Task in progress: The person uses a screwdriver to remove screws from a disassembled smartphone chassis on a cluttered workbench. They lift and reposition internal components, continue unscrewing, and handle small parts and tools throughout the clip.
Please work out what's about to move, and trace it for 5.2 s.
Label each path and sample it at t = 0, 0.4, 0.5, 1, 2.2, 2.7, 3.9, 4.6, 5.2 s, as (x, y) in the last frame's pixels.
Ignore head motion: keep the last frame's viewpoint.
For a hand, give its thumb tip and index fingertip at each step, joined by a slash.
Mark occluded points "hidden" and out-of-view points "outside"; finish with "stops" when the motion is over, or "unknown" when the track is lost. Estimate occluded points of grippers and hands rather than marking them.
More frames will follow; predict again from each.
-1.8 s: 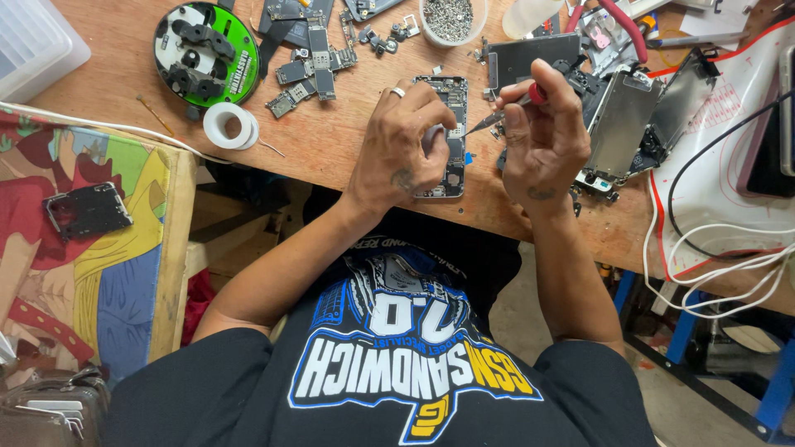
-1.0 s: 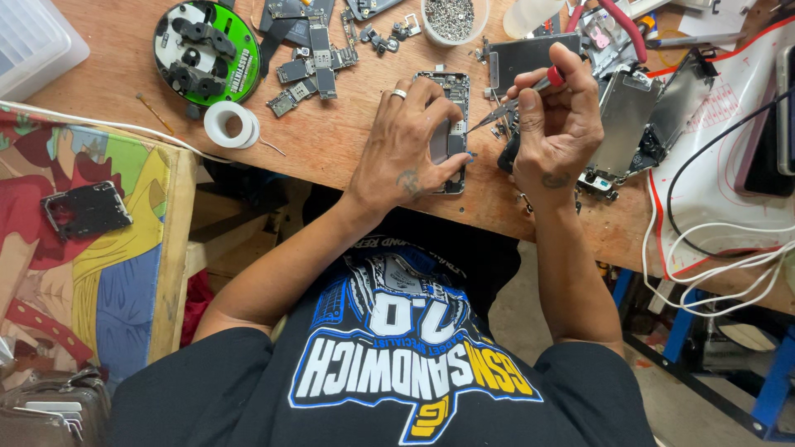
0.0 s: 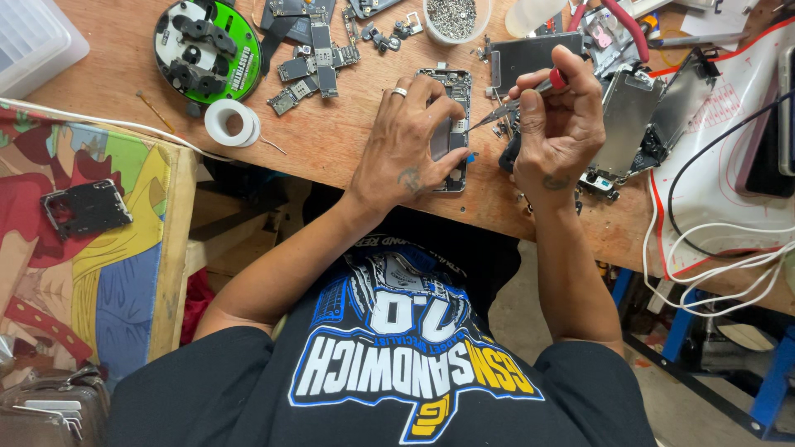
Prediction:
open smartphone chassis: (445, 132) (443, 131) (443, 131) (441, 128) (420, 115) (420, 91) (427, 111) (388, 93) (388, 94)
red-capped precision screwdriver: (514, 104) (516, 104) (518, 103) (518, 107) (514, 107) (515, 107) (524, 102) (490, 109) (475, 108)
left hand: (466, 156)/(459, 117) (467, 156)/(458, 117) (467, 157)/(459, 116) (424, 102)/(413, 81) (395, 90)/(380, 85) (412, 85)/(403, 64) (419, 110)/(436, 106) (367, 93)/(374, 55) (363, 100)/(379, 76)
right hand: (526, 91)/(559, 58) (528, 92)/(561, 60) (530, 92)/(564, 62) (531, 97)/(571, 58) (520, 99)/(553, 59) (523, 95)/(554, 58) (534, 87)/(574, 51) (474, 101)/(477, 90) (453, 101)/(460, 93)

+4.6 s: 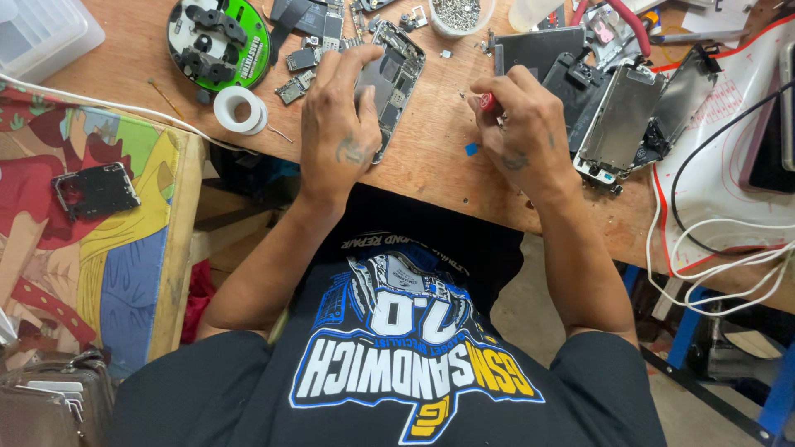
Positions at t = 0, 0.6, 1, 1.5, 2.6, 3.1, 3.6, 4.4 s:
open smartphone chassis: (388, 89) (387, 90) (385, 85) (374, 82) (395, 93) (418, 112) (435, 110) (433, 119)
red-capped precision screwdriver: (488, 106) (474, 106) (461, 100) (465, 38) (475, 54) (486, 38) (543, 66) (501, 102)
left hand: (367, 89)/(374, 52) (363, 96)/(379, 71) (359, 91)/(374, 69) (352, 91)/(361, 65) (367, 99)/(378, 70) (392, 105)/(403, 81) (418, 140)/(420, 98) (445, 180)/(419, 134)
right hand: (472, 98)/(476, 88) (453, 99)/(459, 90) (451, 90)/(465, 93) (466, 34)/(464, 23) (473, 27)/(478, 31) (469, 13)/(470, 9) (565, 37)/(526, 55) (486, 94)/(530, 45)

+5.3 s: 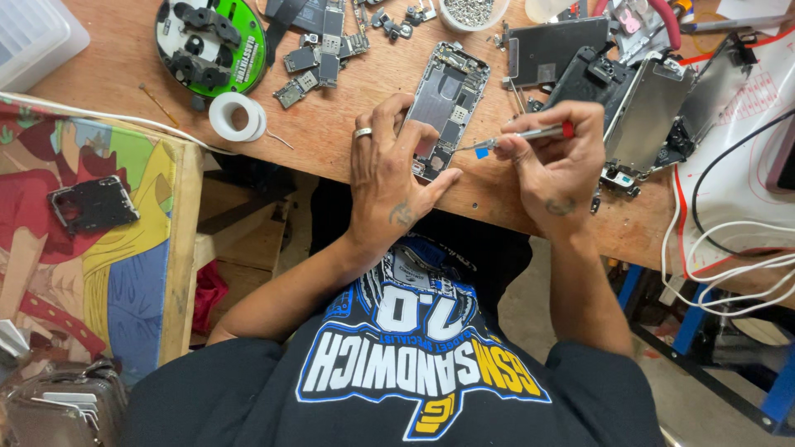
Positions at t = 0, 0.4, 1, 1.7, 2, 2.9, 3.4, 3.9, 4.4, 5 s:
red-capped precision screwdriver: (513, 139) (514, 156) (513, 151) (512, 143) (509, 139) (485, 172) (468, 175) (470, 153) (478, 140) (464, 151)
right hand: (506, 130)/(544, 120) (512, 157)/(550, 156) (511, 148)/(551, 146) (508, 138)/(545, 129) (512, 132)/(544, 125) (487, 139)/(486, 88) (455, 149)/(452, 102) (455, 128)/(446, 93) (468, 110)/(457, 77) (450, 122)/(440, 89)

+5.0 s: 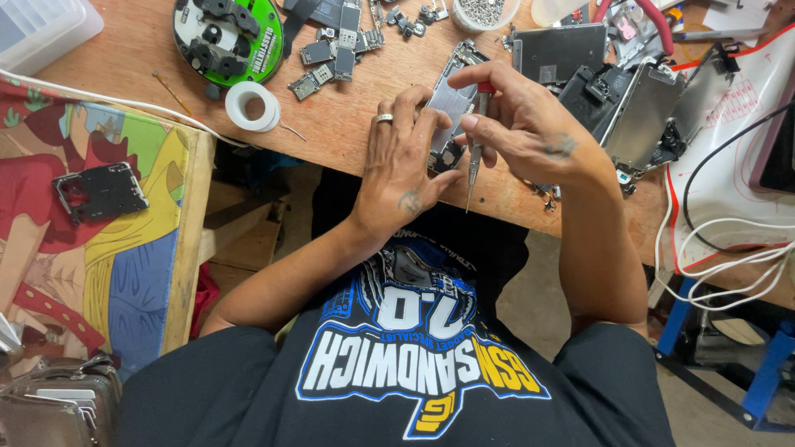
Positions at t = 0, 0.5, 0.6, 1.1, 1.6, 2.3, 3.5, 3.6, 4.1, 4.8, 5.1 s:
open smartphone chassis: (456, 107) (455, 108) (455, 108) (455, 106) (454, 107) (462, 105) (455, 97) (454, 97) (452, 95) (469, 110) (474, 134)
red-capped precision screwdriver: (476, 147) (469, 152) (469, 151) (461, 161) (466, 146) (525, 115) (563, 102) (558, 105) (551, 119) (544, 85) (545, 83)
left hand: (461, 179)/(445, 124) (465, 179)/(443, 122) (469, 179)/(441, 124) (479, 181)/(441, 120) (474, 177)/(440, 117) (465, 178)/(456, 142) (449, 149)/(444, 116) (447, 146)/(443, 116) (447, 145)/(440, 116) (472, 142)/(442, 108) (476, 116)/(482, 96)
right hand: (464, 117)/(454, 85) (452, 128)/(444, 93) (451, 124)/(443, 92) (437, 137)/(427, 102) (443, 119)/(438, 93) (520, 87)/(520, 52) (570, 76)/(609, 30) (566, 76)/(603, 31) (551, 84)/(564, 39) (522, 84)/(516, 95) (511, 87)/(513, 91)

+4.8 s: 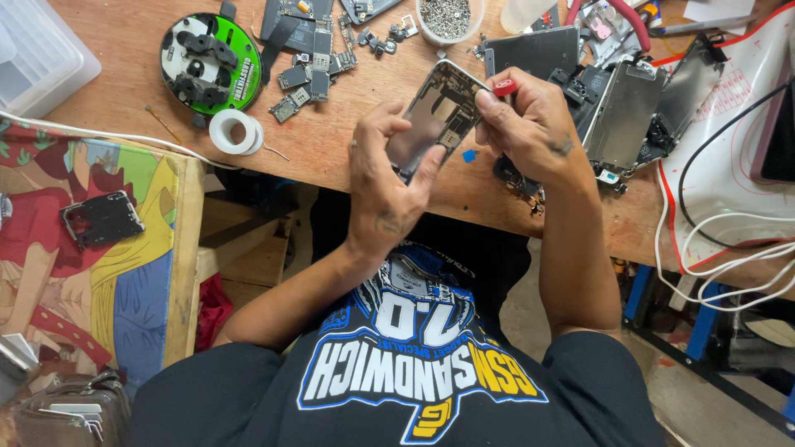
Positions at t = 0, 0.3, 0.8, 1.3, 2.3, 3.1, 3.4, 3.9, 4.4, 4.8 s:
open smartphone chassis: (434, 120) (443, 142) (450, 136) (453, 140) (453, 142) (454, 143) (453, 143) (454, 146) (455, 143) (449, 148)
red-capped precision screwdriver: (503, 91) (506, 89) (493, 99) (498, 94) (493, 103) (501, 97) (496, 106) (493, 95) (508, 93) (493, 112)
left hand: (438, 150)/(406, 121) (441, 125)/(447, 106) (456, 120)/(459, 108) (456, 127)/(458, 110) (457, 128)/(459, 112) (456, 131)/(461, 108) (456, 130)/(460, 111) (456, 132)/(460, 108) (456, 128)/(462, 109) (447, 125)/(450, 112)
right hand: (482, 92)/(480, 102) (473, 95)/(477, 99) (462, 94)/(472, 86) (462, 99)/(472, 93) (461, 99)/(470, 90) (469, 95)/(478, 92) (463, 103)/(466, 86) (459, 101)/(470, 92) (474, 94)/(481, 87) (458, 116)/(459, 90)

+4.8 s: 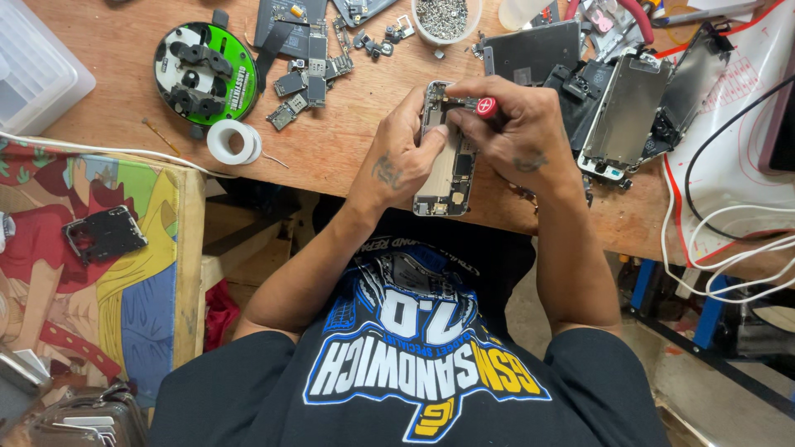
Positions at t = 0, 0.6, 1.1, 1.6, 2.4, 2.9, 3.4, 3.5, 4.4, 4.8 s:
open smartphone chassis: (446, 150) (445, 156) (444, 155) (443, 153) (439, 134) (441, 136) (436, 134) (435, 130) stops
red-capped precision screwdriver: (489, 112) (494, 114) (511, 97) (511, 96) (489, 115) (476, 128) (492, 120) (510, 108) (534, 115) (548, 115)
left hand: (442, 126)/(446, 112) (431, 87)/(453, 101) (430, 93)/(450, 114) (429, 93)/(449, 105) (417, 91)/(423, 95) (422, 93)/(423, 94) (414, 89)/(421, 95) (413, 87)/(423, 91) (410, 87)/(423, 90) (407, 93)/(422, 90)
right hand: (453, 117)/(453, 91) (459, 113)/(455, 99) (473, 96)/(475, 83) (472, 97)/(476, 79) (451, 133)/(470, 102) (452, 132)/(466, 104) (456, 129)/(471, 107) (481, 110)/(479, 103) (519, 108)/(546, 102) (533, 109)/(562, 92)

